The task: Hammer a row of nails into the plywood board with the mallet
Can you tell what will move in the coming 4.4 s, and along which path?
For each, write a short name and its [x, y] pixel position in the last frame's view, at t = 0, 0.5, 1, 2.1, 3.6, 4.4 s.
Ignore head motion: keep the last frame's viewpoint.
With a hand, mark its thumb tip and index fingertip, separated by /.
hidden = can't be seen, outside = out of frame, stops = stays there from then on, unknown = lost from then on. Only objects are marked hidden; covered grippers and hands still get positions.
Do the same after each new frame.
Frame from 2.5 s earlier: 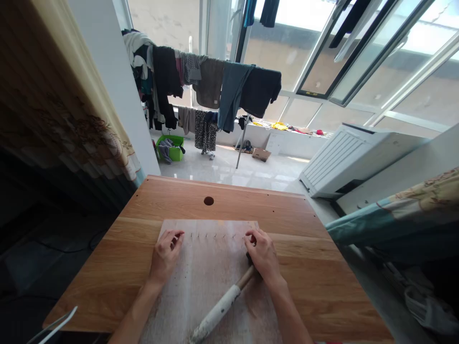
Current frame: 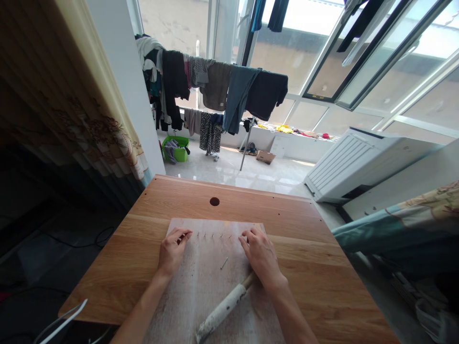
steel nail: [240, 238] [241, 237] [241, 237] [204, 270] stops
steel nail: [191, 232] [192, 232] [192, 232] [192, 232] [189, 272] [189, 272]
left hand: [190, 233]/[193, 234] [191, 233]/[193, 235] [191, 233]/[193, 235] [191, 232]/[193, 236] [179, 266]/[184, 263] [203, 233]/[204, 234]
right hand: [242, 236]/[241, 241] [244, 236]/[243, 242] [243, 236]/[241, 241] [235, 236]/[234, 240] [233, 235]/[231, 242] [232, 236]/[230, 239]

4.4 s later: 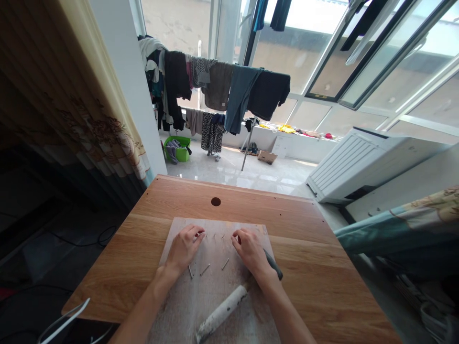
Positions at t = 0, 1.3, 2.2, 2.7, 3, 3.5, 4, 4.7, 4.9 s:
steel nail: [233, 236] [214, 271] stops
steel nail: [223, 237] [225, 237] [223, 231] [211, 271] stops
steel nail: [203, 233] hidden [193, 283] stops
steel nail: [207, 235] [207, 235] [208, 233] [205, 243] hidden hidden hidden [186, 290] [186, 290]
steel nail: [214, 236] [214, 236] [214, 236] [214, 236] [215, 236] [216, 234] [194, 265] [202, 277] [202, 277]
left hand: [204, 233]/[205, 234] [199, 273]/[205, 265] [206, 234]/[210, 239] [205, 242]/[207, 247] [196, 285]/[201, 280] [182, 293]/[189, 282] [177, 289]/[183, 276] unknown
right hand: [234, 237]/[231, 240] [226, 238]/[226, 240] [224, 230]/[222, 235] [220, 243]/[221, 249] [215, 233]/[217, 238] [217, 234]/[216, 241] [195, 264]/[197, 274] [273, 313]/[280, 292] [269, 308]/[277, 289]

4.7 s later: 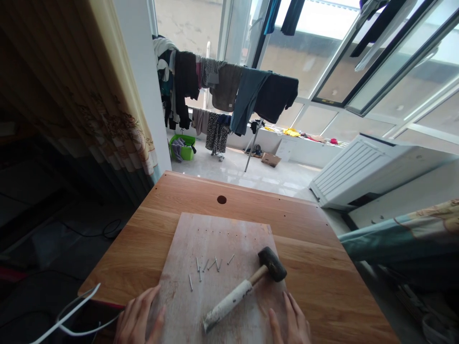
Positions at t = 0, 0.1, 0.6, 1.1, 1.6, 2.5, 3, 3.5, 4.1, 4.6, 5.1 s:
rubber mallet with white handle: [242, 290] [242, 290] [242, 290] [242, 290] [242, 290] [242, 290] [267, 294] [281, 298] [277, 303] stops
plywood board: [222, 274] [223, 275] [183, 243] [171, 237] [207, 242] [221, 278] stops
steel nail: [191, 282] [191, 282] [191, 282] [191, 282] [191, 282] [191, 282] [192, 292] [196, 278] [212, 250] [210, 237] [210, 238]
right hand: [275, 309]/[283, 290] [271, 304]/[279, 288] [221, 271]/[225, 257] [214, 274]/[209, 261] [251, 267]/[250, 261] [266, 294]/[265, 279] [262, 287]/[265, 290] [273, 291]/[276, 281] [269, 286]/[274, 274] [267, 283]/[272, 269] [266, 282]/[271, 268]

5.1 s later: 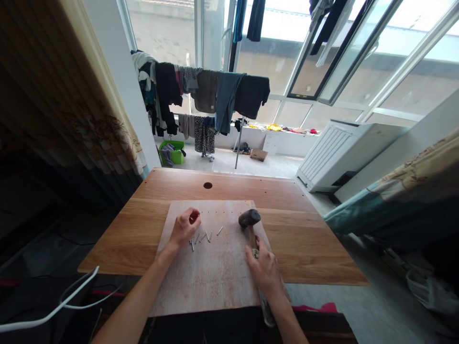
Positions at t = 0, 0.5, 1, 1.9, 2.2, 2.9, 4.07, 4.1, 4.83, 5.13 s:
rubber mallet with white handle: [256, 255] [256, 255] [258, 258] [262, 251] [261, 243] [261, 244] stops
steel nail: [199, 218] [202, 219] [234, 233] [240, 209] [242, 208] stops
left hand: [199, 217]/[200, 217] [203, 218]/[203, 218] [230, 232]/[233, 231] [240, 211]/[243, 211] [241, 210]/[244, 210] [241, 211]/[245, 211] [243, 212]/[246, 210] [243, 212]/[246, 209] [243, 213]/[246, 204] [243, 213]/[247, 203]
right hand: [249, 245]/[255, 236] [249, 244]/[253, 236] [250, 247]/[254, 240] [253, 233]/[254, 231] [252, 221]/[255, 221] [253, 224]/[254, 223] [253, 225]/[251, 227] [253, 225]/[251, 227] [252, 228]/[249, 234] [252, 229]/[249, 232]

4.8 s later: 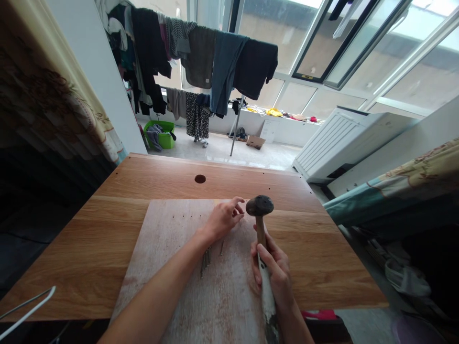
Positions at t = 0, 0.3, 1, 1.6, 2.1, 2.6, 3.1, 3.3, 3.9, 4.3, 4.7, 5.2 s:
rubber mallet with white handle: [263, 263] [263, 263] [266, 259] [264, 256] [265, 257] [265, 257] [265, 256] [266, 256] [261, 265] [253, 267] stops
steel nail: [222, 247] [222, 247] [222, 247] [222, 244] [228, 234] [230, 225] [234, 218] [231, 213] stops
left hand: [242, 216]/[246, 205] [242, 216]/[247, 204] [245, 218]/[244, 208] [223, 244]/[225, 233] [216, 240]/[222, 243] [217, 234]/[222, 236] [230, 223]/[234, 220] [230, 214]/[233, 213] stops
right hand: [257, 244]/[252, 249] [256, 244]/[252, 246] [262, 239]/[259, 239] [259, 236]/[256, 242] [258, 236]/[254, 231] [259, 235]/[256, 232] [259, 236]/[255, 233] [259, 235]/[255, 231] [254, 244]/[249, 235] [247, 246]/[240, 235] stops

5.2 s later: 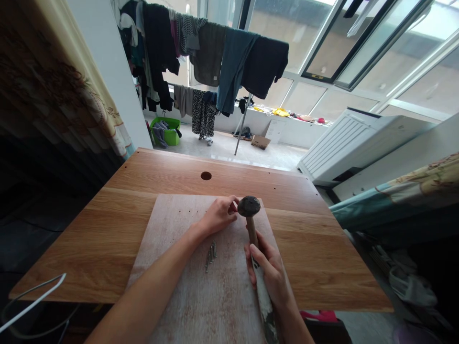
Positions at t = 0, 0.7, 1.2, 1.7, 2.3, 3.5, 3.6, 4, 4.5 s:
rubber mallet with white handle: [257, 263] [267, 254] [265, 254] [266, 252] [265, 252] [251, 254] [251, 256] [249, 259] [243, 260]
left hand: [233, 215]/[241, 209] [235, 215]/[241, 207] [216, 244]/[222, 247] [210, 252]/[211, 255] [225, 212]/[228, 207] [225, 212]/[228, 212] [225, 213]/[229, 210] stops
right hand: [250, 243]/[244, 229] [264, 235]/[262, 240] [263, 233]/[261, 242] [261, 232]/[260, 241] [261, 231]/[260, 241] [247, 235]/[242, 225] [248, 236]/[242, 229] [244, 240]/[237, 229] [237, 239]/[230, 228]

